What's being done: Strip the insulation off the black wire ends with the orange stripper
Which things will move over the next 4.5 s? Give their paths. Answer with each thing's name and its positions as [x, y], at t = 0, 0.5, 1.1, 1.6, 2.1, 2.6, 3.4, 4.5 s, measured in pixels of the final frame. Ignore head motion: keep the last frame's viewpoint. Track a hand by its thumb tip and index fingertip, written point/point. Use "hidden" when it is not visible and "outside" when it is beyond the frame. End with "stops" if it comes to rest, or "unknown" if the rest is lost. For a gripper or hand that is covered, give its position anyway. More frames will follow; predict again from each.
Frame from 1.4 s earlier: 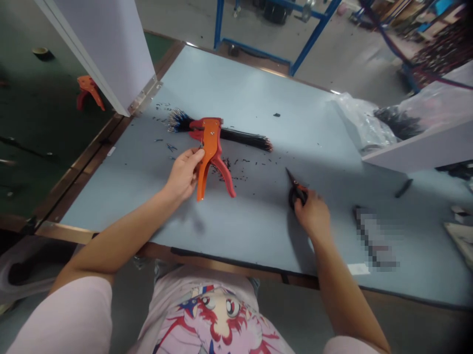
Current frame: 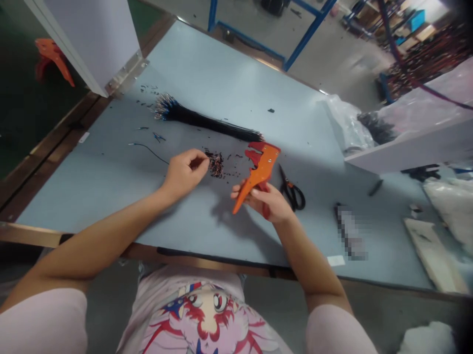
orange wire stripper: [262, 173] [241, 186] [244, 186] [250, 207] [245, 187] [249, 192] stops
single black wire: [166, 162] [183, 160] [188, 162] [164, 153] [180, 164] [185, 168] stops
left hand: [206, 161]/[208, 163] [215, 168]/[217, 169] [216, 173]/[218, 174] [201, 153]/[203, 156] [215, 171]/[216, 171] [221, 179]/[223, 180] [220, 180]/[222, 181] [218, 182]/[217, 188]
right hand: [253, 192]/[244, 184] [240, 198]/[230, 201] [245, 195]/[231, 197] [250, 215]/[249, 219] [242, 196]/[232, 200] [246, 204]/[236, 208] stops

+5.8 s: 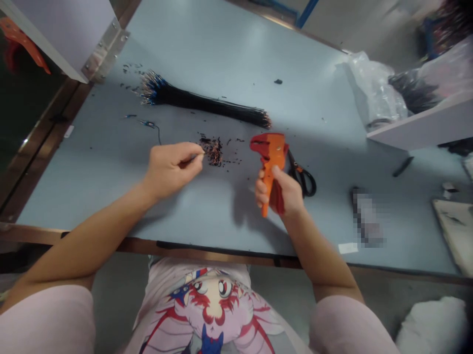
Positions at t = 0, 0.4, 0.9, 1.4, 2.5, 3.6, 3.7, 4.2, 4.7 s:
orange wire stripper: [274, 164] [250, 174] [247, 180] [247, 184] [252, 177] [261, 168] [260, 168] [245, 180] [248, 176]
single black wire: [160, 144] [162, 147] [185, 163] [199, 168] [192, 167] [169, 149] [169, 151] [171, 151] [141, 180]
left hand: [201, 159]/[204, 164] [203, 158]/[205, 159] [221, 175]/[222, 177] [229, 185]/[231, 187] [226, 182]/[227, 183] [208, 163]/[208, 164] [207, 162]/[209, 162] [209, 163]/[214, 162] [193, 166]/[193, 167]
right hand: [270, 168]/[259, 180] [247, 186]/[240, 187] [249, 191]/[235, 192] [247, 196]/[235, 200] [249, 184]/[243, 193] [261, 174]/[249, 173] [257, 180]/[245, 178] [240, 193]/[233, 193] [243, 187]/[236, 187]

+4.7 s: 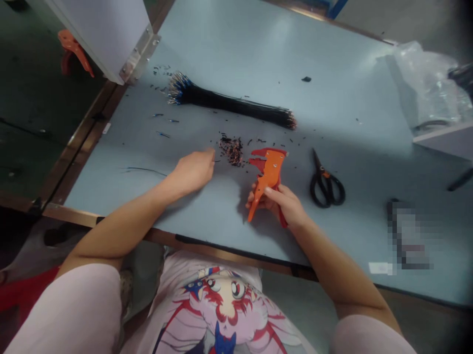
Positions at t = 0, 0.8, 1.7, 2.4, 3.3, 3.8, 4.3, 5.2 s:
orange wire stripper: [270, 178] [266, 183] [271, 187] [272, 186] [307, 166] [271, 183] stops
single black wire: [165, 175] [193, 163] [195, 160] [196, 159] [184, 149] [196, 159] [197, 161] [196, 157]
left hand: [213, 164]/[213, 166] [234, 167]/[235, 169] [238, 171]/[241, 173] [238, 171]/[239, 177] [227, 158]/[225, 164] [238, 168]/[238, 172] [238, 170]/[238, 175] [235, 170]/[235, 176]
right hand: [265, 189]/[256, 188] [260, 197]/[252, 197] [265, 201]/[256, 205] [267, 196]/[262, 210] [309, 166]/[291, 177] [269, 196]/[255, 200] [266, 199]/[253, 204] [267, 192]/[263, 208]

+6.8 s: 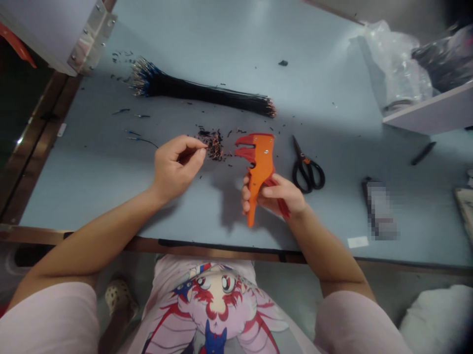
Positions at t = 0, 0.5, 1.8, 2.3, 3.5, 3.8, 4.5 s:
orange wire stripper: [261, 170] [251, 176] [249, 181] [252, 176] [251, 175] [248, 179] [250, 179]
single black wire: [158, 148] [159, 148] [172, 155] [175, 154] [187, 157] [195, 162] [198, 163]
left hand: [202, 152]/[205, 152] [203, 151]/[205, 152] [216, 166]/[217, 173] [214, 167]/[217, 172] [224, 172]/[225, 172] [228, 179]/[230, 180] [229, 183]/[236, 183]
right hand: [263, 192]/[247, 183] [251, 195]/[236, 193] [242, 196]/[238, 202] [243, 188]/[245, 203] [251, 191]/[238, 188] [249, 195]/[235, 195] [246, 193]/[239, 199]

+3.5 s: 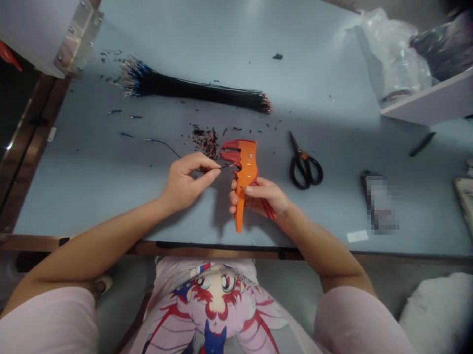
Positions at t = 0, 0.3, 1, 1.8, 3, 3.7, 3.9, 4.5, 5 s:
orange wire stripper: [247, 173] [244, 177] [245, 177] [244, 177] [217, 202] [207, 155] [229, 164] [238, 167] [237, 171]
single black wire: [180, 157] [188, 161] [191, 162] [191, 163] [122, 133] [117, 129] [123, 135] [147, 144] [160, 150]
left hand: [219, 171]/[219, 171] [223, 178]/[225, 178] [224, 182]/[231, 181] [225, 181]/[230, 180] [172, 127]/[174, 128] [166, 123]/[169, 119] [171, 128]/[174, 123] [192, 145]/[192, 144] [202, 158]/[207, 159]
right hand: [246, 189]/[234, 187] [245, 194]/[231, 194] [242, 191]/[235, 198] [241, 190]/[238, 200] [221, 228]/[214, 219] [197, 177]/[198, 167] [225, 182]/[218, 172] [230, 182]/[228, 179] [229, 190]/[226, 188]

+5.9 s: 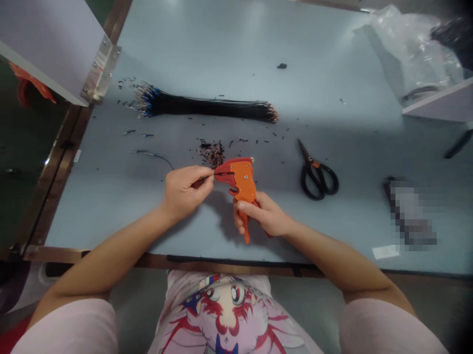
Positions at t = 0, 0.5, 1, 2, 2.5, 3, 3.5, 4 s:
orange wire stripper: [245, 188] [273, 163] [247, 183] [246, 186] [250, 182] [248, 180] [245, 185] [245, 187]
single black wire: [173, 168] [162, 159] [172, 166] [174, 168] [172, 168] [168, 162] [176, 167] [177, 167]
left hand: [211, 176]/[214, 179] [201, 169]/[204, 171] [210, 173]/[212, 175] [210, 176]/[212, 181] [207, 175]/[209, 180] [207, 167]/[209, 167] [212, 175]/[214, 175] [211, 175]/[214, 176]
right hand: [236, 204]/[241, 220] [260, 172]/[257, 184] [242, 202]/[236, 202] [237, 200]/[242, 214] [250, 182]/[248, 195] [244, 192]/[239, 197] [241, 202]/[235, 204] [240, 202]/[234, 207]

